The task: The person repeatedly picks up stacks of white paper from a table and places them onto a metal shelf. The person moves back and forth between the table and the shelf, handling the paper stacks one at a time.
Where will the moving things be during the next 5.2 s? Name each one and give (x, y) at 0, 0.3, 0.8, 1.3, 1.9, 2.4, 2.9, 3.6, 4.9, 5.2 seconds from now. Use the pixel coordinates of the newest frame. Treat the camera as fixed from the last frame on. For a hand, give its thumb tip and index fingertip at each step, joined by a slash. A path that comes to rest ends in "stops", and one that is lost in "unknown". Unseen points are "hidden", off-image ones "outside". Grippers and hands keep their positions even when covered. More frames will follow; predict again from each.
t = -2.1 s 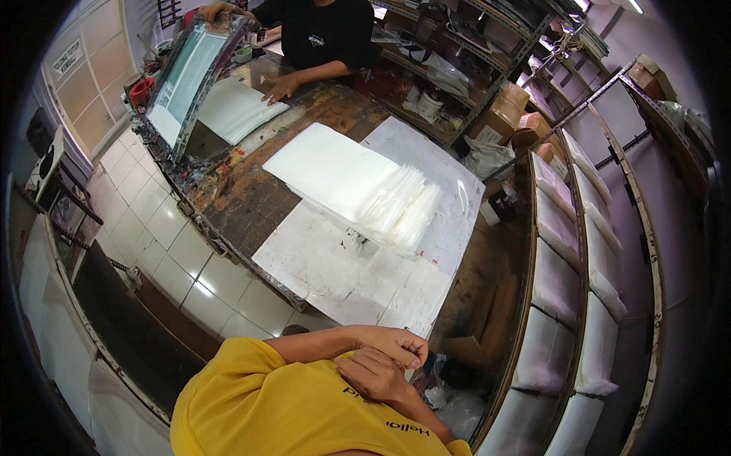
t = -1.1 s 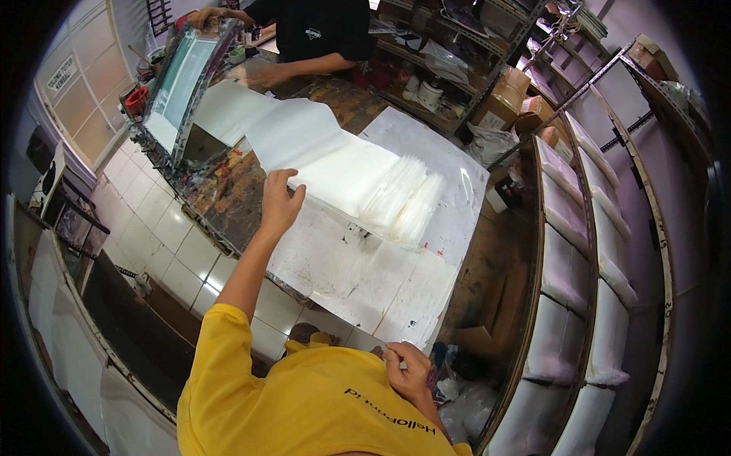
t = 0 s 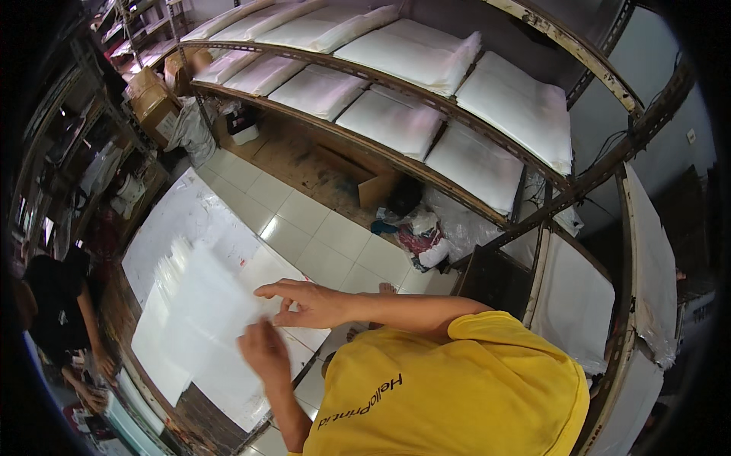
translucent white printed sheet: (215, 325) (307, 248) (437, 178) (448, 175) (463, 187) (463, 182) (475, 164) stops
translucent white printed sheet: hidden hidden hidden hidden hidden hidden (155, 374) (151, 384) (590, 203) (672, 248)
left hand: (266, 328)/(265, 322) (365, 302)/(360, 288) (324, 277)/(315, 267) (329, 293)/(318, 285) (329, 293)/(320, 287) (330, 294)/(323, 288) (309, 307)/(299, 302) (205, 378)/(207, 380) (360, 367)/(358, 364) (378, 385)/(373, 382)
right hand: (279, 317)/(263, 296) (363, 256)/(356, 251) (433, 178)/(431, 171) (491, 185)/(496, 180) (506, 194)/(512, 193) (510, 190)/(516, 188) (415, 235)/(416, 237) (356, 241)/(354, 238) (667, 153)/(661, 150) unknown

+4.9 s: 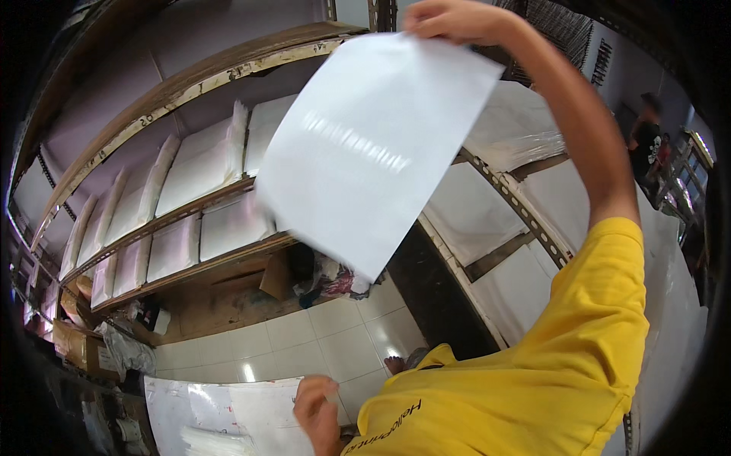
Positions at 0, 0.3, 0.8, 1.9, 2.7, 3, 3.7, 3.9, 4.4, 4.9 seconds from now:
translucent white printed sheet: (368, 148) (516, 84) (515, 124) hidden hidden hidden (570, 197) (570, 197) hidden hidden
translucent white printed sheet: hidden hidden hidden hidden outside outside (346, 255) (448, 85) (505, 118) (507, 123)
left hand: (340, 395)/(334, 394) (336, 395)/(328, 396) (338, 374)/(330, 376) outside outside outside (335, 431)/(320, 422) (332, 426)/(321, 418) (335, 420)/(326, 412) (329, 432)/(318, 425)
right hand: (411, 39)/(410, 42) (586, 74)/(587, 77) (605, 125)/(605, 130) (266, 317)/(224, 320) (271, 455)/(254, 449) outside (407, 95)/(391, 94) (533, 37)/(525, 35) (546, 107)/(550, 116) (538, 98)/(543, 96)

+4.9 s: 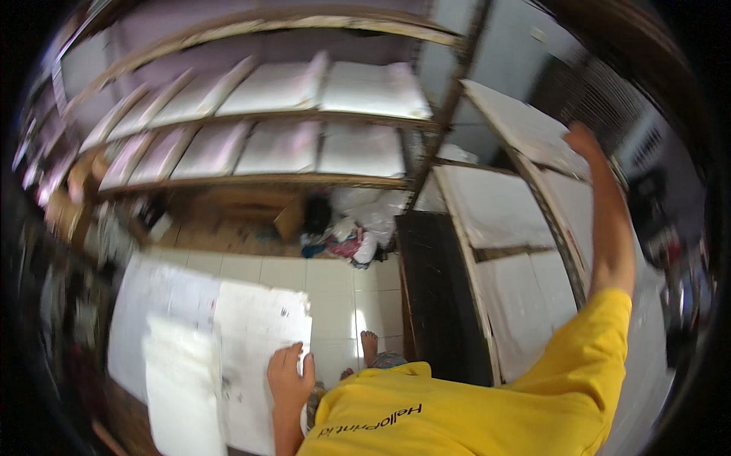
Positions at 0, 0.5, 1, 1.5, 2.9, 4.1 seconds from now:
translucent white printed sheet: hidden outside outside outside (208, 422) (592, 217)
left hand: (310, 359)/(303, 347) (291, 396)/(278, 392) (279, 442)/(263, 445) (273, 434)/(257, 435) (240, 446)/(244, 452) (321, 411)/(310, 406)
right hand: (568, 133)/(573, 134) (336, 155)/(321, 145) (236, 290)/(222, 278) (271, 318)/(265, 313) (253, 416)/(248, 404) (661, 174)/(656, 169)

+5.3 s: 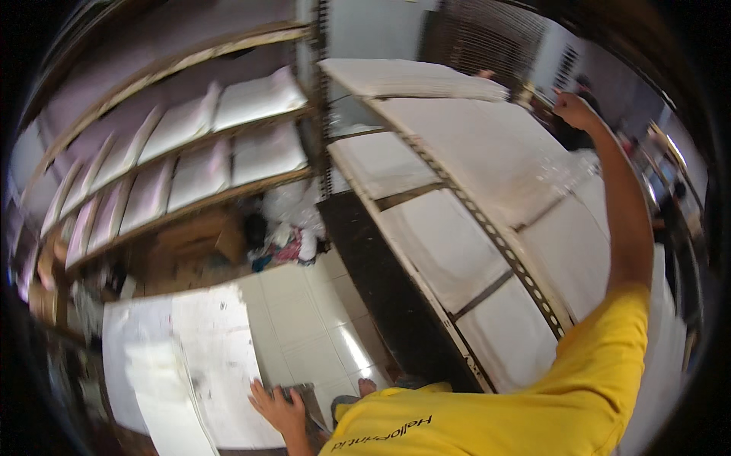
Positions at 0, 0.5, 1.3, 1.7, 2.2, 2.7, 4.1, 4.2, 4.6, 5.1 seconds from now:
translucent white printed sheet: hidden hidden hidden hidden outside outside (472, 137) (480, 148) (504, 154) (504, 154)
left hand: (290, 393)/(277, 390) (287, 401)/(279, 396) outside outside outside (313, 450)/(312, 451) (280, 443)/(279, 444) (280, 443)/(279, 445) (283, 444)/(282, 445) outside/(300, 455)
right hand: (555, 110)/(560, 112) (237, 339)/(199, 332) (319, 410)/(314, 406) (336, 410)/(331, 405) (337, 425)/(331, 421) (288, 441)/(284, 432) (532, 133)/(538, 140) (531, 138)/(537, 146) (523, 112)/(527, 116) (281, 367)/(246, 312)

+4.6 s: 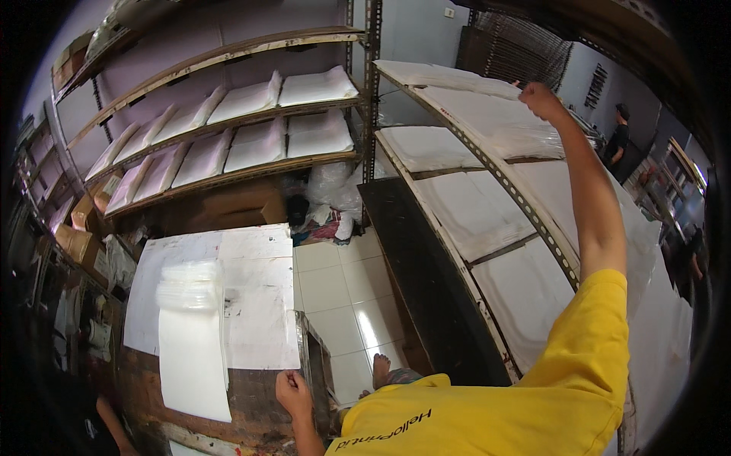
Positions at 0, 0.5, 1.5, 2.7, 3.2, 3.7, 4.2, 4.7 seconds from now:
translucent white printed sheet: hidden outside (223, 413) (308, 271) (617, 150) (592, 237) stops
left hand: (295, 375)/(294, 376) (312, 385)/(310, 384) (260, 375)/(255, 387) (339, 350)/(335, 361) (310, 386)/(295, 379) (314, 387)/(303, 383) (322, 385)/(310, 381) (336, 384)/(323, 380)
right hand: (520, 96)/(524, 100) (368, 134)/(353, 120) (376, 315)/(377, 315) (325, 194)/(322, 192) (660, 154)/(660, 159) (654, 224)/(654, 226) (655, 217)/(656, 214) (457, 272)/(415, 246)

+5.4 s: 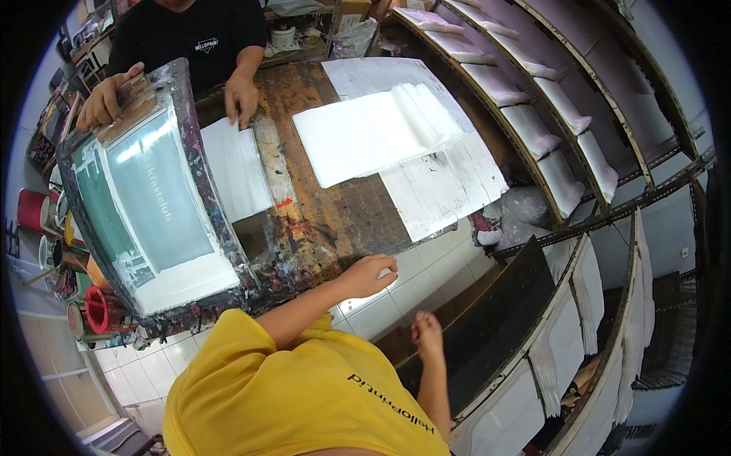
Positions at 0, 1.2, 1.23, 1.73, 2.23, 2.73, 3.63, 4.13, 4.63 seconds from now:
translucent white printed sheet: (236, 171) (371, 244) (377, 247) (635, 341) (612, 428) (612, 420) hidden hidden hidden
left hand: (394, 275)/(392, 271) (416, 290)/(412, 287) (422, 290)/(418, 287) (439, 276)/(432, 275) (437, 270)/(431, 269) (427, 269)/(422, 267) (364, 282)/(361, 261) (360, 284)/(369, 254) (381, 252)/(376, 238)
right hand: (418, 314)/(417, 317) (433, 264)/(437, 258) (440, 263)/(443, 257) (662, 330)/(659, 323) outside outside (480, 237)/(480, 225) (393, 366)/(390, 368) (404, 344)/(401, 346)

